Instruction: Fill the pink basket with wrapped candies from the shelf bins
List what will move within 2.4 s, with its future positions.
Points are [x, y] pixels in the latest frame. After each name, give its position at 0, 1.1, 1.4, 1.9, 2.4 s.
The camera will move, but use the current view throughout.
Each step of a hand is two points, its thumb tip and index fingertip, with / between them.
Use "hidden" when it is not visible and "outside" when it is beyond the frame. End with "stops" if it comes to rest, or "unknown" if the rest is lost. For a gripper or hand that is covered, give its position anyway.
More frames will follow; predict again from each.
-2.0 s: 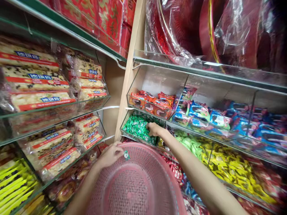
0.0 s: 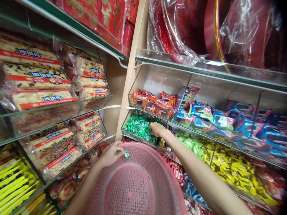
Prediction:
small bunch of green wrapped candies: hidden hidden hidden [148, 129] [129, 163]
right hand: [154, 133]/[150, 131] [151, 132]/[149, 131] [150, 130]/[149, 129] [151, 130]/[149, 131] [133, 166]/[134, 169]

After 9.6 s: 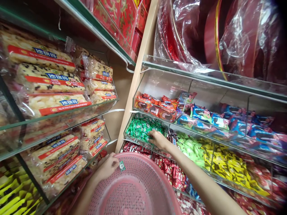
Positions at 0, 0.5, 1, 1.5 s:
right hand: [149, 140]/[148, 136] [150, 137]/[148, 134] [150, 135]/[148, 134] [148, 133]/[146, 130]

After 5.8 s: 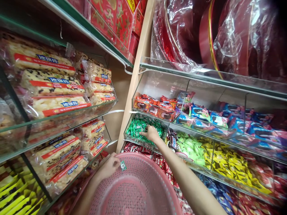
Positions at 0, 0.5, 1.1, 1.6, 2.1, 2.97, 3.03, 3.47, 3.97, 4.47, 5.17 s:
pink perforated plastic basket: [128, 203] [128, 203] [128, 204] [128, 203] [128, 203] [128, 204] [128, 204] [128, 203] [128, 205] [128, 208] outside
small bunch of green wrapped candies: hidden hidden hidden hidden hidden hidden hidden hidden [149, 134] [149, 134] [126, 196]
right hand: [140, 132]/[146, 129] [146, 136]/[146, 130] [149, 133]/[148, 130] [150, 135]/[148, 129] [145, 133]/[147, 134] [148, 130]/[148, 127] [148, 131]/[148, 127] [147, 136]/[146, 131] [148, 136]/[149, 134] [148, 135]/[148, 134] [123, 202]/[126, 201]

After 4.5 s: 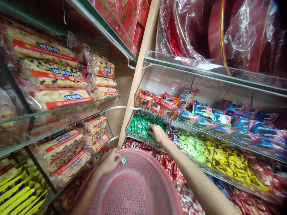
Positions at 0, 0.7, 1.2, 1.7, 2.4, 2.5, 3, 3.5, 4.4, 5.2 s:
pink perforated plastic basket: [129, 200] outside outside outside outside outside outside outside outside [130, 211]
small bunch of green wrapped candies: [150, 130] [127, 190] outside hidden hidden hidden hidden hidden hidden hidden
right hand: [149, 132]/[149, 131] [124, 195]/[127, 194] outside outside outside outside outside outside unknown

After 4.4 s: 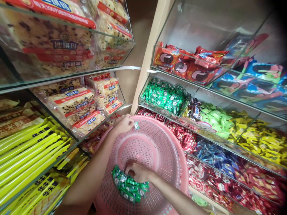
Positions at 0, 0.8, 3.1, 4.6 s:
pink perforated plastic basket: [140, 165] [140, 161] [139, 154] [139, 154]

